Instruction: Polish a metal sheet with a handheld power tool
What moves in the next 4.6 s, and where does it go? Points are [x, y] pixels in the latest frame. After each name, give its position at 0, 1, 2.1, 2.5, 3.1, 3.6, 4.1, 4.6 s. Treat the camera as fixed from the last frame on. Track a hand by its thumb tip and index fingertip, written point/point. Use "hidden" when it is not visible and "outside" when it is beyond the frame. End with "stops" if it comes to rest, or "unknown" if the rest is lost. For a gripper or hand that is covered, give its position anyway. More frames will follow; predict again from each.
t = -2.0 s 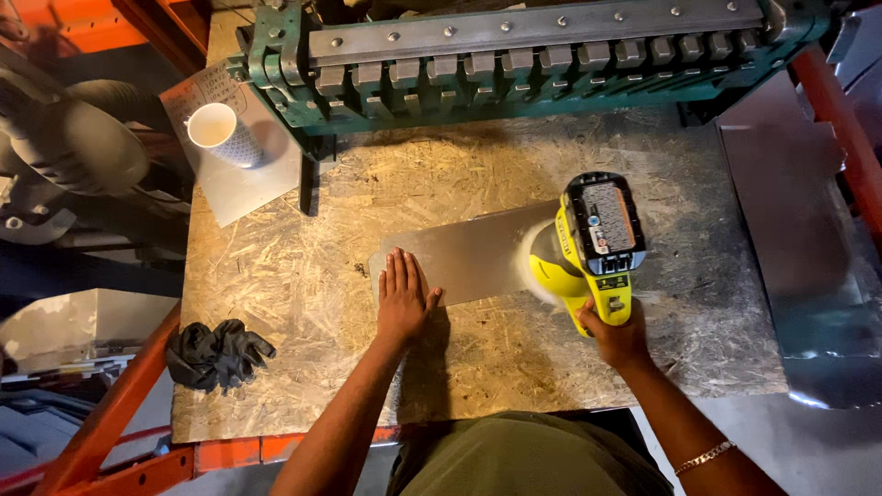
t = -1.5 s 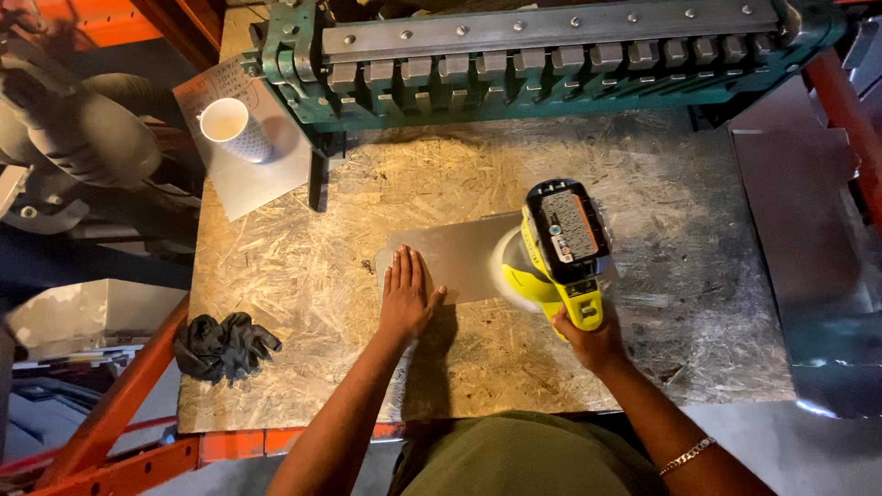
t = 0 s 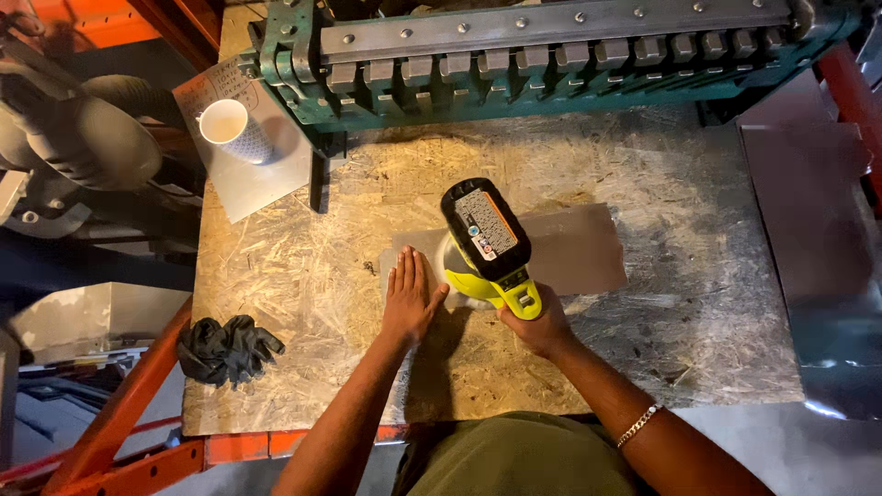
yellow and black cordless polisher: [485, 251] [537, 247] [534, 240] [522, 247] [486, 255] [476, 253] [518, 260] [582, 234]
rectangular metal sheet with notched corners: [535, 258] [479, 262] [473, 266] [461, 266] [537, 261] [530, 262] [574, 258] [504, 266]
right hand: [504, 312]/[503, 304] [539, 309]/[549, 299] [538, 301]/[544, 299] [529, 305]/[536, 302] [506, 312]/[512, 309] [499, 313]/[498, 306] [530, 321]/[539, 311] [576, 295]/[586, 291]

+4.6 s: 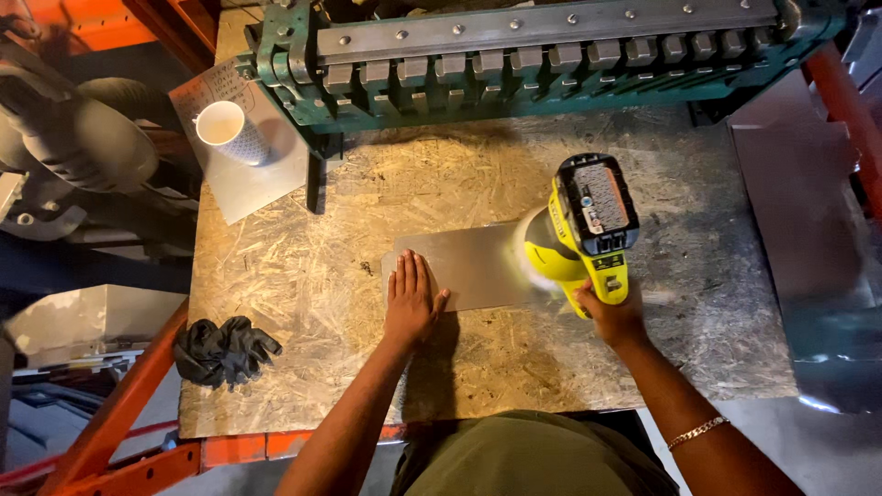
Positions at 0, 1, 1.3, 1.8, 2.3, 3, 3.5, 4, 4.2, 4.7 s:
yellow and black cordless polisher: [579, 231] [568, 239] [547, 236] [558, 229] [552, 237] [552, 264] [588, 262] [610, 252] [604, 239] [592, 218]
rectangular metal sheet with notched corners: [502, 265] [499, 264] [482, 267] [488, 269] [487, 270] [485, 270] [504, 265] stops
right hand: [574, 292]/[584, 288] [565, 301]/[571, 294] [552, 294]/[558, 293] [554, 289]/[560, 284] [547, 292]/[556, 293] [559, 325]/[564, 326] [589, 320]/[592, 327] [600, 316]/[607, 310] [595, 303]/[601, 294] [581, 279]/[588, 271]

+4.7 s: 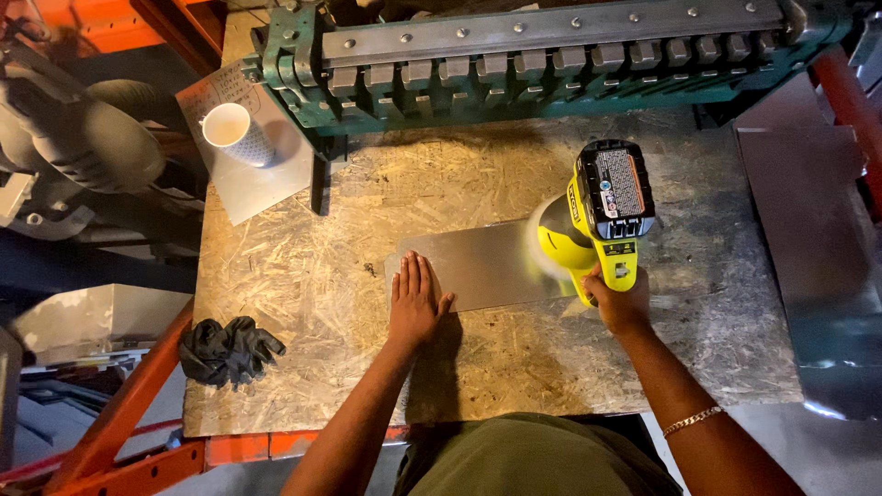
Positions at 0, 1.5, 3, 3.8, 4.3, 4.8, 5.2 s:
yellow and black cordless polisher: [595, 220] [541, 245] [599, 244] [600, 222] [557, 232] [525, 250] [527, 251]
rectangular metal sheet with notched corners: [506, 265] [482, 268] hidden [507, 266] [495, 268] [468, 270] [468, 270]
right hand: [584, 281]/[591, 274] [543, 306]/[550, 302] [591, 303]/[596, 301] [585, 279]/[594, 276] [555, 292]/[560, 285] [534, 307]/[542, 303] [532, 313]/[538, 308]

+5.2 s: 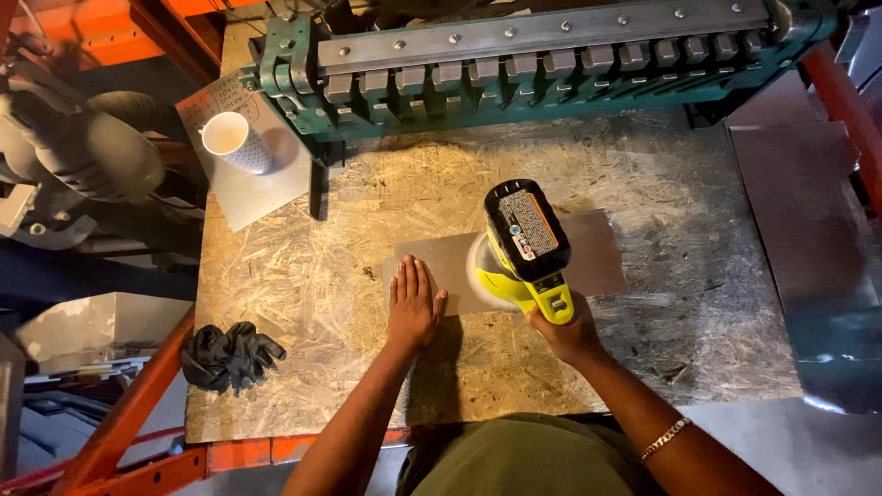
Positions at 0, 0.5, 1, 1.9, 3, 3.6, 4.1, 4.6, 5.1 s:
yellow and black cordless polisher: [522, 252] [557, 259] [569, 260] [625, 252] [554, 225] [536, 243] [515, 253] [490, 258] [483, 261]
rectangular metal sheet with notched corners: [464, 273] [491, 268] hidden hidden [497, 270] [476, 269] [460, 273] [542, 259] [531, 261]
right hand: [529, 314]/[534, 309] [558, 320]/[565, 317] [573, 320]/[581, 321] [612, 313]/[615, 311] [549, 284]/[553, 278] [535, 302]/[541, 304] [521, 314]/[528, 311] [503, 316]/[510, 313] [497, 322]/[501, 317]

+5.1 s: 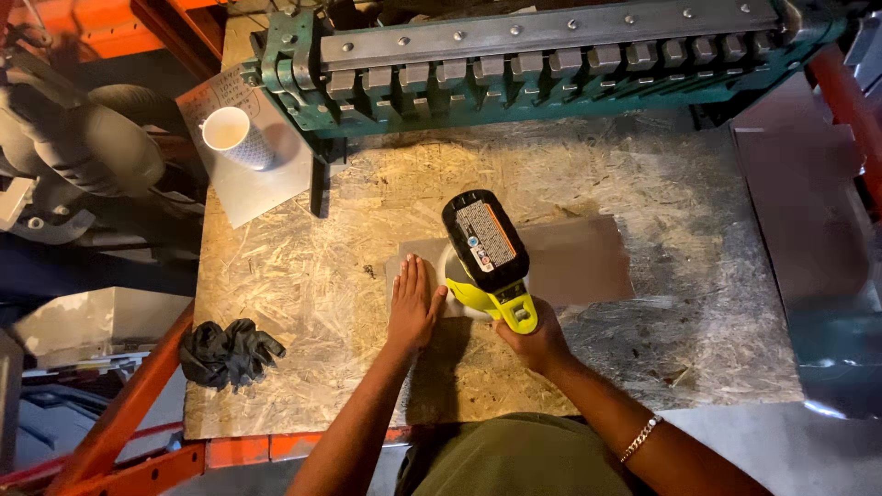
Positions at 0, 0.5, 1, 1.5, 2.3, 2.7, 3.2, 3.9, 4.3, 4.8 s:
yellow and black cordless polisher: [485, 262] [498, 259] [504, 261] [498, 261] [497, 266] [515, 246] [434, 245] [460, 244] [445, 258] [469, 263]
rectangular metal sheet with notched corners: [536, 266] [551, 266] [556, 271] [551, 283] [549, 269] [504, 251] [504, 251] [510, 266] [505, 270] [516, 272]
left hand: [448, 287]/[422, 260] [455, 292]/[427, 263] [457, 294]/[432, 263] [458, 294]/[435, 261] [443, 297]/[436, 275] [485, 303]/[494, 291] [455, 295]/[455, 279] [472, 296]/[464, 290] [466, 317]/[459, 302] [473, 318]/[466, 324]
right hand: [498, 324]/[503, 318] [508, 318]/[514, 318] [513, 320]/[516, 317] [514, 321]/[515, 321] [506, 329]/[513, 313] [505, 309]/[539, 302] [500, 343]/[498, 327] [560, 293]/[568, 246] [563, 290]/[569, 246] [552, 296]/[564, 243]

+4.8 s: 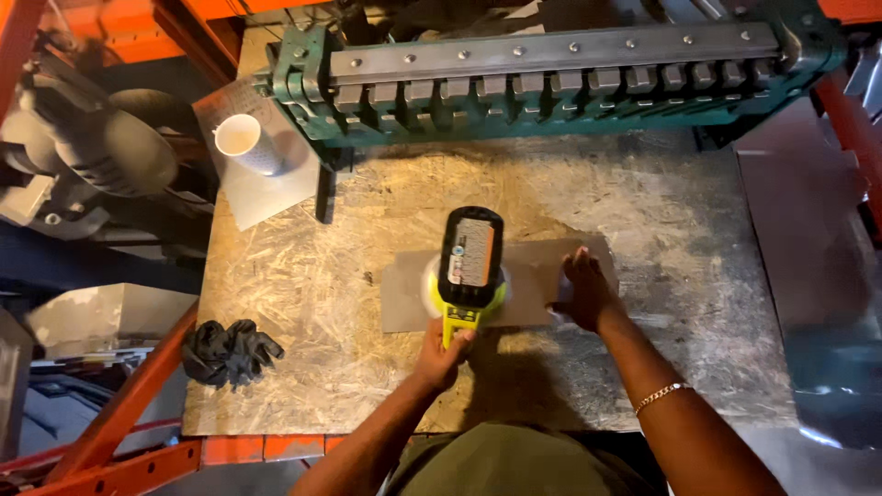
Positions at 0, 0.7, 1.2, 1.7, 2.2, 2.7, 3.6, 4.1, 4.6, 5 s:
yellow and black cordless polisher: [469, 273] [469, 272] [432, 265] [431, 266] [439, 260] [461, 263] [427, 249] [423, 254] [398, 266] [423, 269]
rectangular metal sheet with notched corners: [513, 284] [512, 285] [497, 282] [496, 276] [488, 273] [501, 277] [483, 284] stops
left hand: [470, 327]/[463, 333] [472, 327]/[473, 336] [443, 317]/[445, 328] [436, 315]/[440, 334] [435, 313]/[430, 328] [455, 322]/[456, 333] [426, 304]/[430, 326] [431, 304]/[435, 325] [403, 314]/[414, 332] [427, 318]/[432, 333]
right hand: [551, 308]/[565, 256] [550, 309]/[566, 257] [553, 310]/[564, 259] [554, 305]/[566, 255] [554, 321]/[569, 273] [551, 304]/[561, 254] [541, 303]/[555, 252] [538, 308]/[555, 255] [534, 304]/[552, 255] [533, 299]/[550, 250]

